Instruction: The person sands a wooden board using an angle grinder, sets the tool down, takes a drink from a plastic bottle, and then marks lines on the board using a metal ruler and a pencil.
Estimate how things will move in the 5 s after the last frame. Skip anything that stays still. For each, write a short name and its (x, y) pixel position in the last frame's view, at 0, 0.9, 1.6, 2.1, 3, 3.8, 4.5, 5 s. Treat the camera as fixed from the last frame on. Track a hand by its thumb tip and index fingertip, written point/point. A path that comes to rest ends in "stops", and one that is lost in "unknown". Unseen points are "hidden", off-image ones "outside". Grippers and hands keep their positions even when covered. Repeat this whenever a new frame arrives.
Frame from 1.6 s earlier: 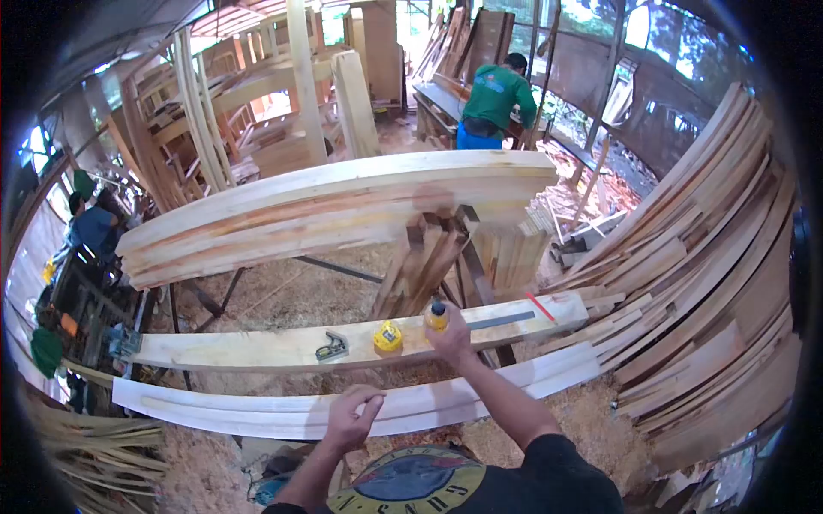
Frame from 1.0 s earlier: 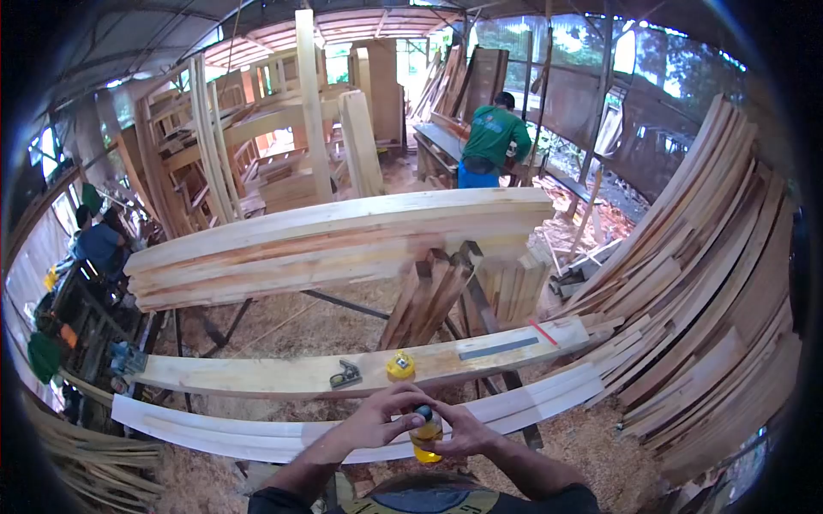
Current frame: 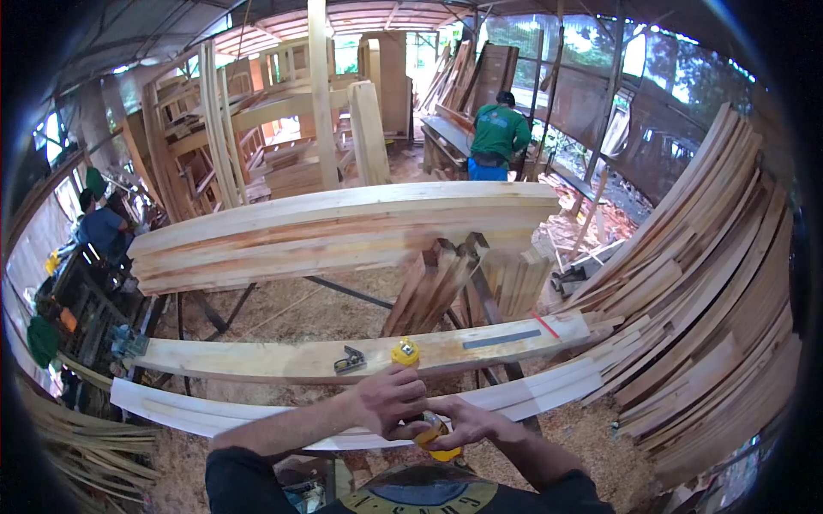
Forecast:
plastic bottle of yellow drink: (438, 438) (425, 423) (428, 416) (433, 418) (479, 419) (503, 408) (490, 396) (497, 395)
left hand: (426, 423)/(416, 410) (416, 413)/(427, 402) (407, 411)/(431, 403) (380, 400)/(379, 387) (401, 425)/(400, 418) stops
right hand: (428, 446)/(406, 413) (414, 433)/(416, 394) (419, 429)/(422, 391) (426, 438)/(429, 394) (479, 507)/outside (512, 469)/outside (494, 444)/outside (503, 410)/outside

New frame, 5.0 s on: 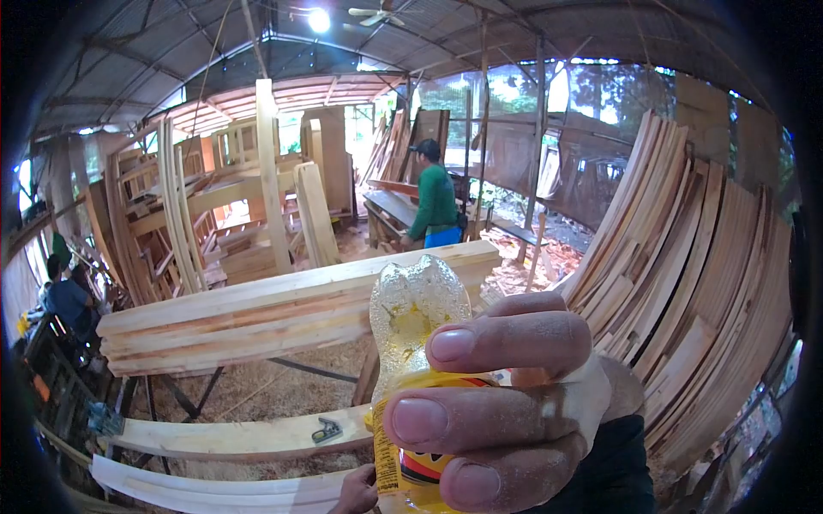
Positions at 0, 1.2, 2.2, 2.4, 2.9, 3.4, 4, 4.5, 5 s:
plastic bottle of yellow drink: (422, 383) (420, 468) (420, 469) (441, 471) (418, 392) (410, 392) stops
dark bottle cap: hidden (398, 455) (400, 453) (406, 426) (416, 383) (410, 375) stops
red carpenter pencil: (507, 368) (507, 368) (507, 368) (507, 368) (507, 368) (507, 368) (503, 365) (484, 379) (499, 387)
metal ruler: (468, 389) (468, 389) (468, 389) (468, 389) (468, 389) (468, 389) (468, 389) (458, 395) (469, 407)
left hand: (388, 474)/(386, 470) (408, 468)/(401, 446) (410, 460)/(398, 453) (410, 471)/(426, 454) (437, 468)/(438, 455) (540, 380)/(546, 358) (490, 440)/(486, 433) outside (388, 501)/(384, 504)
right hand: (439, 405)/(423, 470) (414, 486)/(405, 446) (418, 479)/(412, 448) (438, 484)/(416, 465) (413, 399)/(417, 377) (435, 392)/(439, 370) (511, 371)/(509, 367) (489, 383)/(488, 379) (505, 398)/(504, 394)

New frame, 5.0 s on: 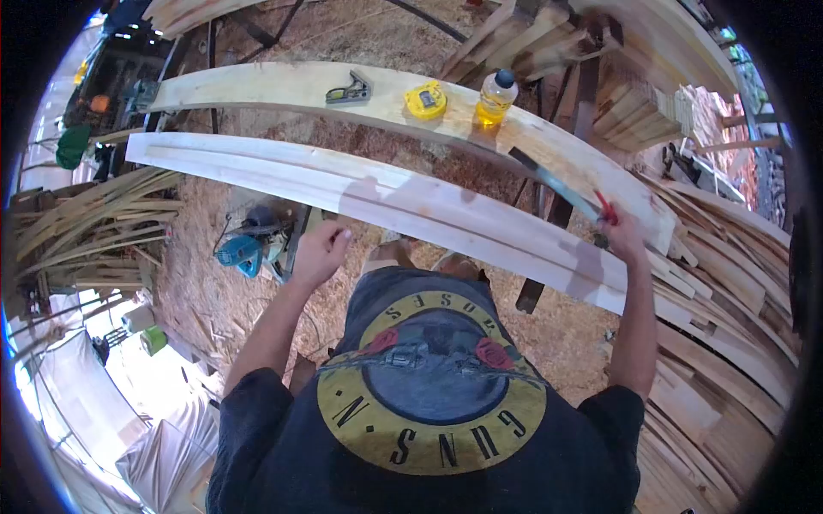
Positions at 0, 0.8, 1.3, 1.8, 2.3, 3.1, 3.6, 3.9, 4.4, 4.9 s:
red carpenter pencil: (606, 208) (429, 188) (447, 203) (456, 218) (460, 217) (465, 220) (422, 207) (418, 201) (427, 202) (417, 203)
metal ruler: (556, 185) (381, 203) (383, 202) (388, 214) (392, 211) (394, 211) (382, 207) stops
left hand: (348, 233)/(345, 232) (338, 202)/(345, 184) (335, 200)/(339, 185) (339, 212)/(342, 197) (343, 207)/(346, 192) stops
right hand: (598, 224)/(602, 219) (424, 211)/(432, 205) (432, 216)/(441, 212) (438, 228)/(447, 225) (442, 225)/(447, 225) (454, 226)/(458, 224) (410, 195)/(405, 193) (401, 192)/(398, 190) (400, 195)/(402, 193) (391, 200)/(394, 200)

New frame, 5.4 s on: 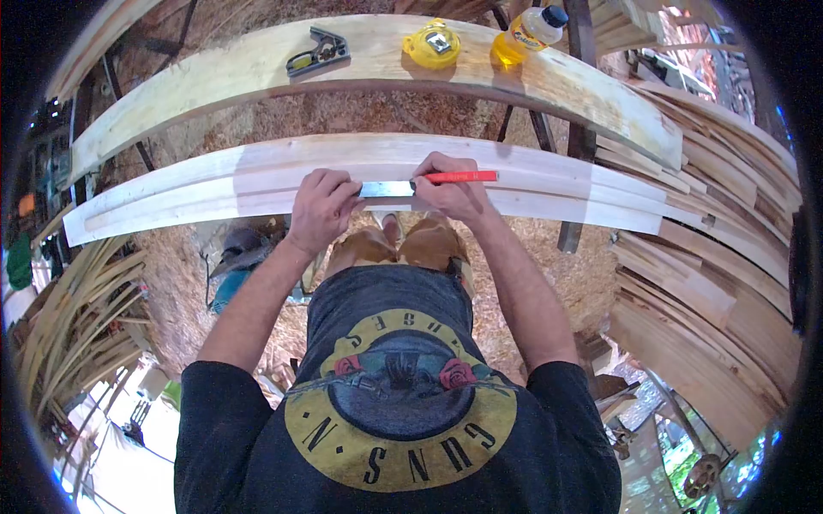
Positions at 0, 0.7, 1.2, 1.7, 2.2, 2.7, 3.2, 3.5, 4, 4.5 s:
red carpenter pencil: (458, 176) (455, 179) (455, 179) (454, 179) (454, 179) (454, 179) (456, 178) (486, 162) (529, 190) (502, 181)
metal ruler: (401, 188) (401, 188) (401, 188) (400, 188) (399, 188) (400, 189) (400, 189) (406, 188) (420, 189) (418, 189)
right hand: (420, 180)/(421, 177) (419, 181)/(420, 179) (418, 181)/(420, 178) (418, 180)/(420, 178) (417, 181)/(421, 178) (417, 181)/(420, 178) (418, 180)/(422, 176) (439, 161)/(439, 158) (492, 174)/(489, 168) (466, 174)/(463, 171)

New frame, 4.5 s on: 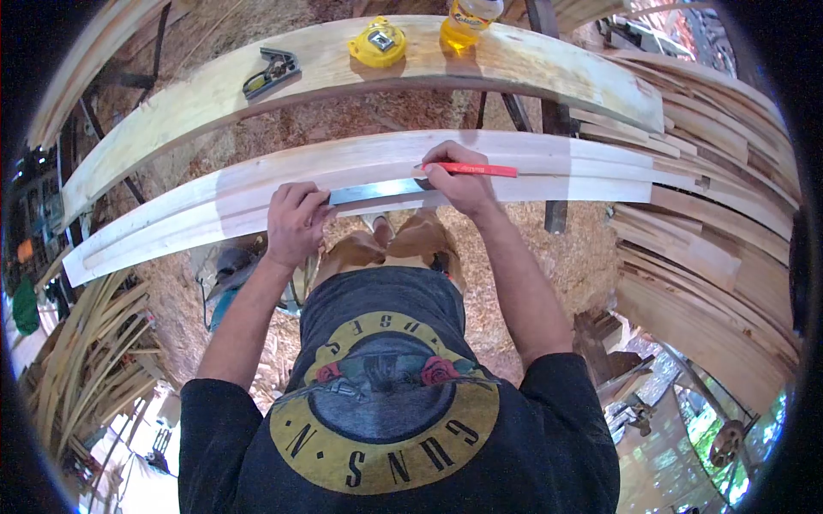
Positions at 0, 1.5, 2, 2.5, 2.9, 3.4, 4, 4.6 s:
red carpenter pencil: (468, 168) (473, 159) (454, 167) stops

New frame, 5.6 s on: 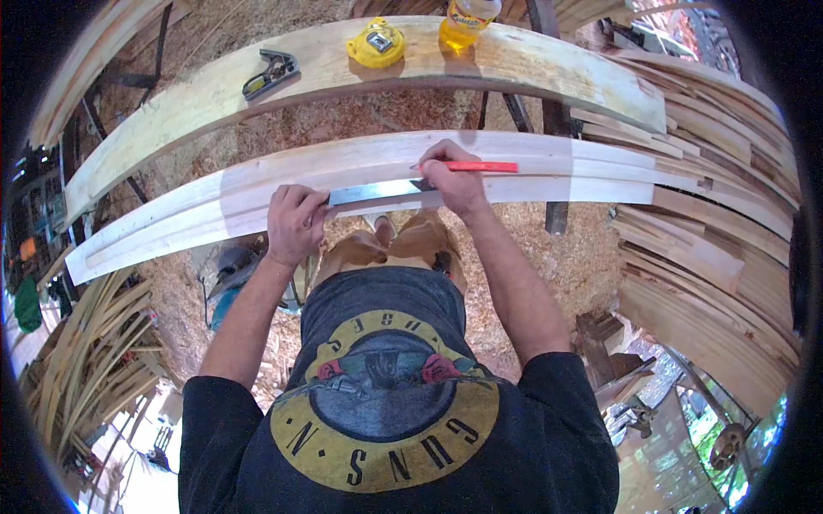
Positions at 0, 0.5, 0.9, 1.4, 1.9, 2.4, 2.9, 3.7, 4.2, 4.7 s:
red carpenter pencil: (468, 166) (487, 170) (470, 173) (466, 174) (466, 173) (466, 173) (465, 173) (491, 167) stops
right hand: (425, 166)/(423, 167) (449, 170)/(446, 171) (434, 173)/(432, 175) (431, 173)/(432, 175) (431, 172)/(431, 174) (430, 173)/(431, 174) (433, 174)/(432, 173) (449, 161)/(445, 161) (464, 171)/(461, 171) (464, 173)/(462, 172)

